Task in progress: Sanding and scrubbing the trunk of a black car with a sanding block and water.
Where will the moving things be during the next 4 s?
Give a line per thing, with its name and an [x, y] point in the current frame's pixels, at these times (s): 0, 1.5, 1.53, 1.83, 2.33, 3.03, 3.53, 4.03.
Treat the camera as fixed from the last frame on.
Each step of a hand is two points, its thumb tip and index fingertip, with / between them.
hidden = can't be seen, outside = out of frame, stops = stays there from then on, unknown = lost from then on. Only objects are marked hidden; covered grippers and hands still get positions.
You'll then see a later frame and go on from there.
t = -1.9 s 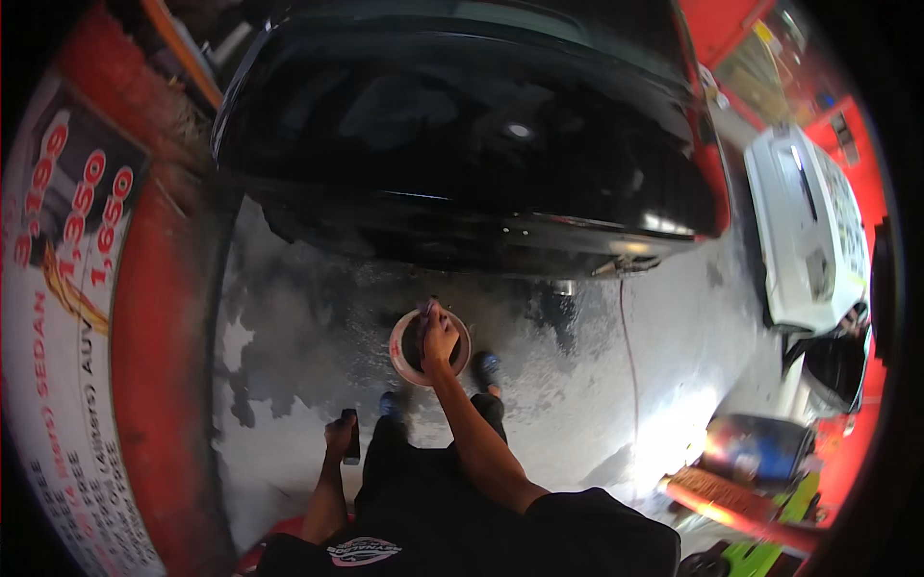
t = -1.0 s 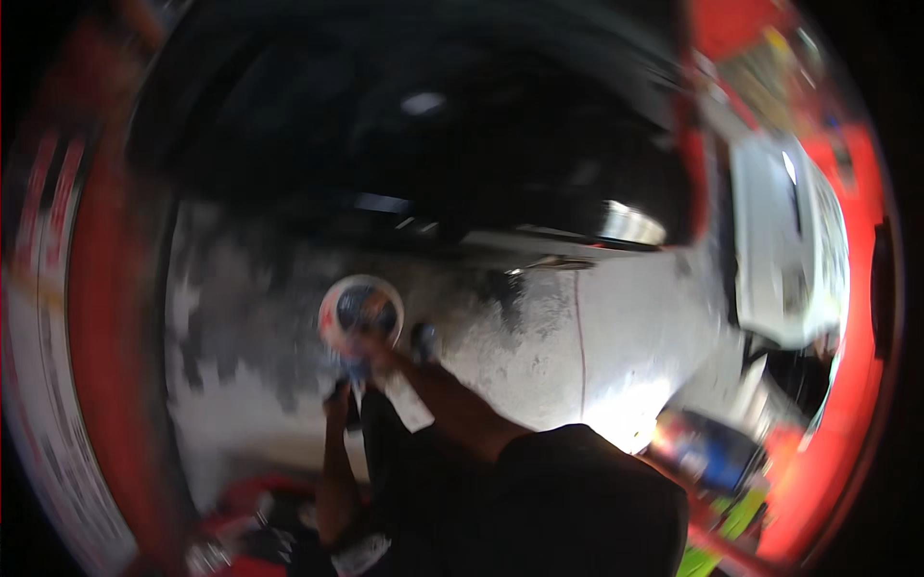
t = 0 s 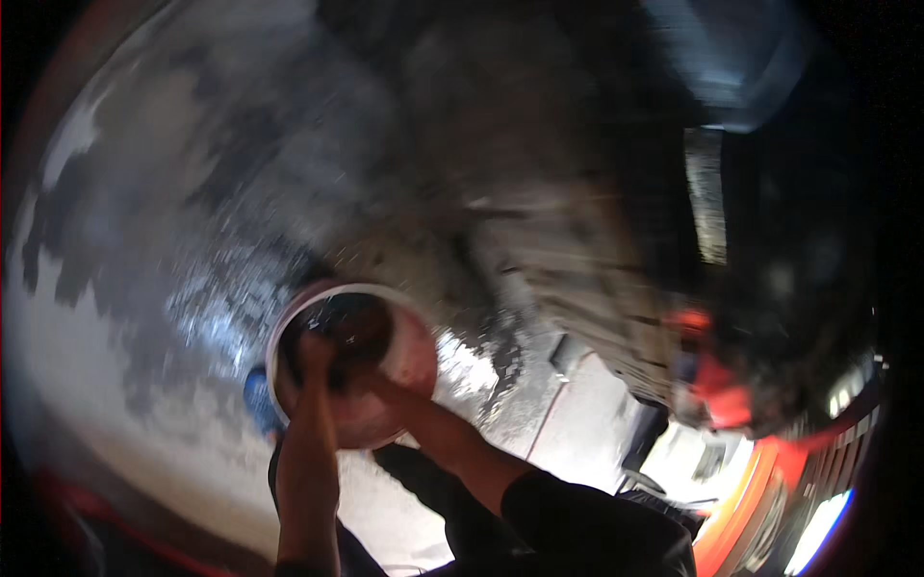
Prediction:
black sanding block: [332, 356] [312, 339] [306, 348] [609, 275] [781, 358] [784, 178] [769, 50] hidden
purple cloth: hidden outside outside [785, 280] [868, 222] hidden hidden hidden
left hand: [334, 339]/[325, 339] [316, 282]/[303, 277] [319, 281]/[307, 276] [655, 269]/[558, 200] [792, 314]/[807, 297] [791, 179]/[781, 127] [767, 27]/outside unknown
right hand: [345, 383]/[343, 377] outside outside [789, 302]/[783, 283] [858, 239]/[866, 228] unknown

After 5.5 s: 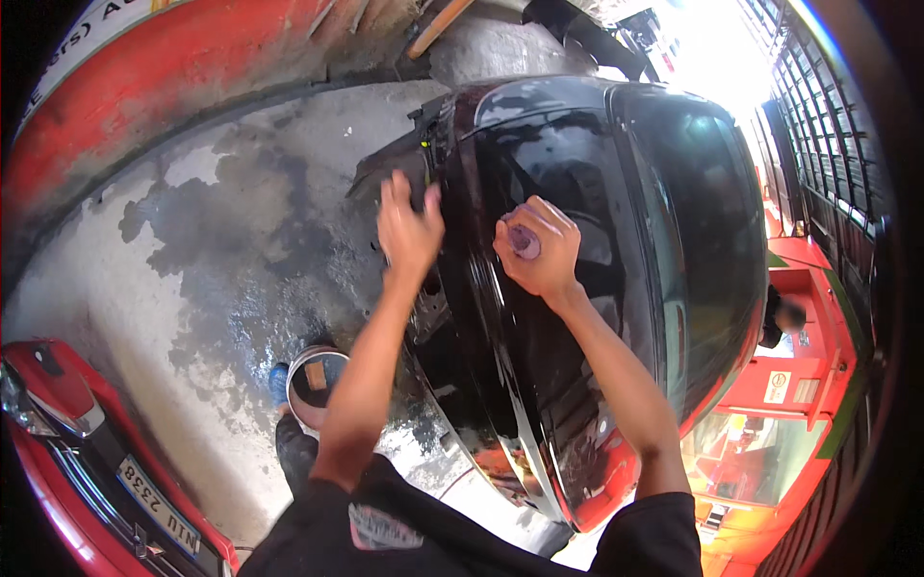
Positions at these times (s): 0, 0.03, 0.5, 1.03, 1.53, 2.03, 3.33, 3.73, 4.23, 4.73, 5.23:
black sanding block: [416, 192] [418, 175] [433, 211] [455, 286] [426, 182] [455, 265] [448, 231] [433, 208] [441, 208] [443, 228] [433, 198]
purple cloth: [523, 241] [527, 241] [535, 243] [542, 255] [538, 247] [544, 256] stops
left hand: [447, 203]/[417, 183] [444, 191]/[414, 173] [457, 217]/[425, 188] [467, 269]/[439, 235] [449, 205]/[422, 175] [466, 270]/[445, 234] [459, 229]/[430, 204] [452, 207]/[424, 185] [460, 212]/[429, 191] [451, 215]/[421, 193] [449, 207]/[421, 177]

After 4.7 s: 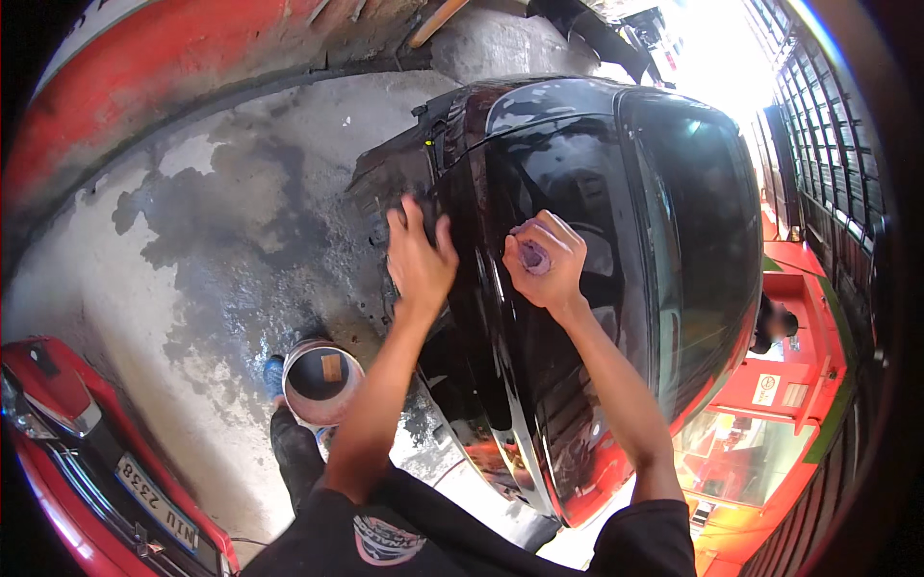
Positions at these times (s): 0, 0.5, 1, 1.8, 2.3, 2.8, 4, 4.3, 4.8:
black sanding block: [427, 224] [417, 191] [423, 199] [419, 183] [430, 217] [411, 173] [419, 206] [410, 176] [426, 234]
purple cloth: [534, 257] [533, 254] [534, 256] [535, 256] [537, 260] [533, 255] [533, 247] stops
left hand: [436, 210]/[404, 186] [434, 201]/[404, 170] [432, 193]/[407, 161] [433, 198]/[407, 164] [438, 207]/[412, 174] [429, 184]/[405, 150] [439, 219]/[416, 181] [427, 194]/[407, 163] [442, 245]/[425, 211]

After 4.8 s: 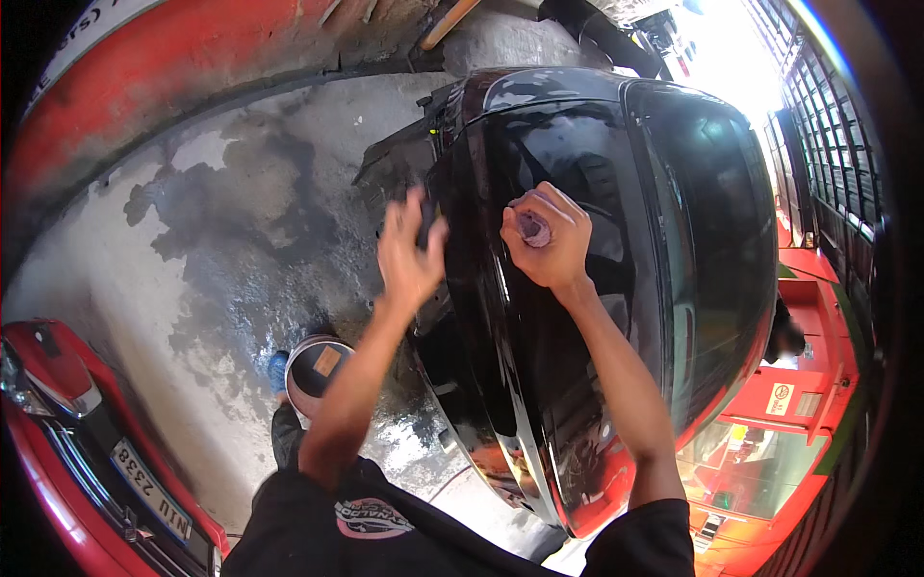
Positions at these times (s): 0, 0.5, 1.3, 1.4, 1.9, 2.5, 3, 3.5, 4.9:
black sanding block: [424, 221] [451, 296] [450, 296] [402, 187] [407, 195] [445, 277] [412, 192] [433, 261] [413, 202]
left hand: [441, 232]/[423, 197] [454, 280]/[437, 244] [451, 274]/[428, 239] [424, 194]/[400, 162] [426, 208]/[403, 179] [446, 264]/[428, 230] [432, 206]/[410, 175] [451, 266]/[432, 236] [433, 216]/[414, 188]

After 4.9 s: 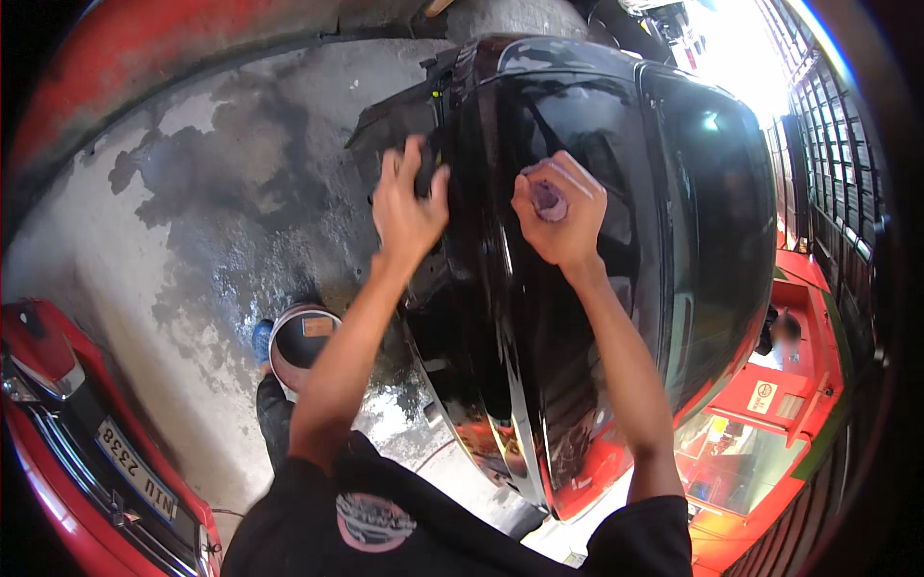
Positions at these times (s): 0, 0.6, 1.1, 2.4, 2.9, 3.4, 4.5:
black sanding block: [424, 169] [386, 124] [233, 398] [243, 431] [310, 376] [303, 352] [522, 374]
purple cloth: [547, 199] [555, 180] [483, 304] [472, 414] [350, 354] hidden [598, 256]
left hand: [444, 185]/[427, 155] [411, 130]/[387, 104] [228, 379]/[212, 373] [235, 411]/[221, 403] [322, 356]/[308, 350] [304, 340]/[295, 339] [538, 357]/[505, 325]
right hand: [520, 181]/[533, 184] [542, 183]/[543, 156] [476, 305]/[468, 264] [469, 418]/[469, 408] [343, 350]/[352, 355] [310, 358]/[318, 348] [576, 253]/[590, 245]

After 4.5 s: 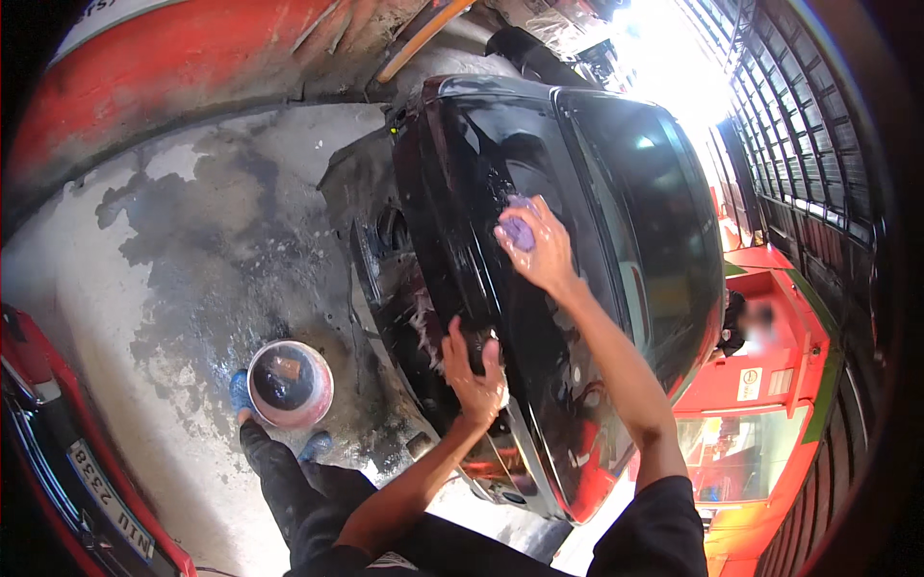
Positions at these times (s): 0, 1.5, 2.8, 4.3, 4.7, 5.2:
black sanding block: [475, 351] [387, 138] [404, 142] [481, 383] [500, 416] [503, 368]
purple cloth: [518, 228] [506, 244] [488, 240] [472, 202] stops
left hand: [486, 331]/[450, 307] [411, 151]/[388, 125] [417, 153]/[411, 116] [484, 358]/[474, 326] [502, 395]/[493, 366] [510, 378]/[505, 346]
right hand: [499, 230]/[509, 220] [491, 251]/[494, 236] [474, 247]/[482, 231] [452, 208]/[466, 196] [458, 204]/[471, 191] [471, 193]/[483, 183]

